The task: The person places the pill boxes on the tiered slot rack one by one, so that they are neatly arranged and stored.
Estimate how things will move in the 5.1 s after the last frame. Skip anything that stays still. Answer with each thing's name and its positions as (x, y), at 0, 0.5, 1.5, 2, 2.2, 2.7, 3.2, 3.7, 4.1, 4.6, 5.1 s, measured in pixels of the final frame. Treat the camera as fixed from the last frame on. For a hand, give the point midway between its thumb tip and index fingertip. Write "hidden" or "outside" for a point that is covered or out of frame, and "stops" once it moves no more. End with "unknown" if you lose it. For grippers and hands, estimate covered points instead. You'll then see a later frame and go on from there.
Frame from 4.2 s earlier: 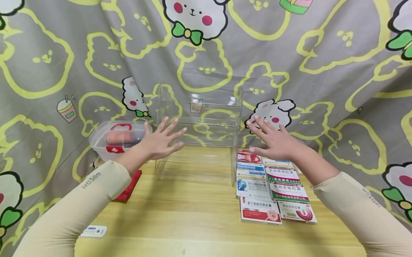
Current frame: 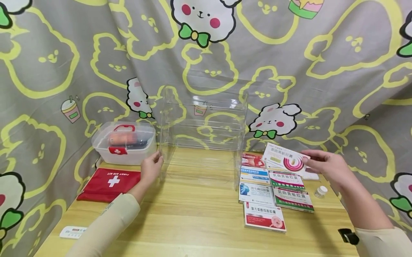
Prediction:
white pill box with pink rings: (285, 158) (250, 119) (192, 84) (186, 90) (184, 90) (184, 94) stops
right hand: (304, 155) (266, 114) (204, 79) (197, 83) (197, 83) (196, 86) (200, 88) (200, 86) (205, 86) (243, 134) (263, 168)

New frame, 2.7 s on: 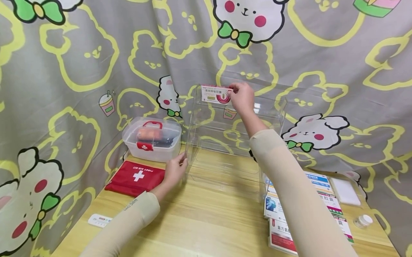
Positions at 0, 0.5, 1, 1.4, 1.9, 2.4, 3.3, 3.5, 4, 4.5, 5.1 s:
red and white pill box: (282, 236) (282, 236) (282, 236) (282, 236) (282, 236) (282, 236) (282, 236) (294, 238) (293, 236) (294, 241) (293, 221)
right hand: (230, 88) (234, 91) (234, 89) (242, 90) (280, 145) (300, 185) (310, 242) (309, 243) (307, 242) (308, 242) (315, 221)

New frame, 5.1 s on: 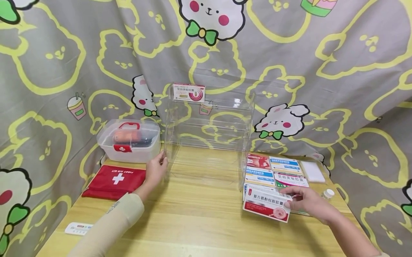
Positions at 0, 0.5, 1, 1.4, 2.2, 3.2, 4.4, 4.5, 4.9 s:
red and white pill box: (267, 203) (262, 155) (246, 98) (241, 76) (234, 82) (232, 94) stops
right hand: (284, 200) (282, 153) (267, 96) (259, 68) (251, 75) (247, 82) (255, 88) (259, 90) (274, 108)

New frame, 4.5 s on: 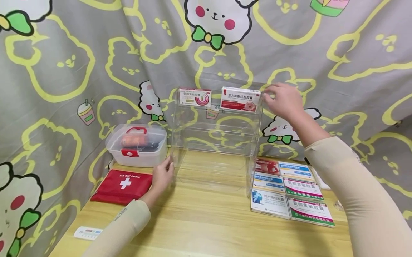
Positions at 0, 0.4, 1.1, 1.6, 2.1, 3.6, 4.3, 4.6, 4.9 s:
green, magenta and white pill box: (310, 212) (310, 212) (310, 212) (310, 212) (310, 211) hidden (286, 160) (273, 149) (251, 133)
right hand: (266, 93) (283, 112) (310, 171) (318, 207) (322, 212) unknown

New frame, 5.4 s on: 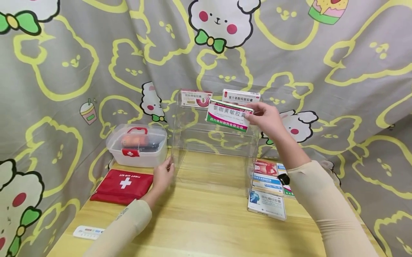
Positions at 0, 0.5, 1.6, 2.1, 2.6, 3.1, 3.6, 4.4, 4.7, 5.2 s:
green, magenta and white pill box: (229, 116) (208, 111) (195, 115) (198, 117) stops
right hand: (245, 110) (221, 105) (208, 110) (210, 112) (211, 110) (213, 107) (212, 120) (266, 155) (267, 181) (271, 199)

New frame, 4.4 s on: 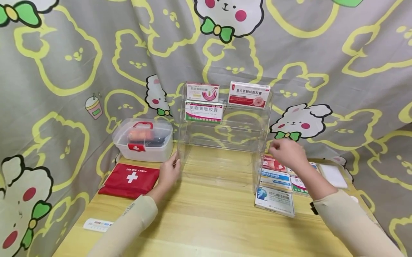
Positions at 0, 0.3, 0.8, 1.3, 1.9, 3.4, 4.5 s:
white pill box with blue head picture: (274, 201) (274, 201) (274, 201) (278, 202) (282, 207) (286, 119) (252, 100)
right hand: (275, 152) (276, 179) (280, 196) (279, 200) (290, 203) (299, 115) (265, 97)

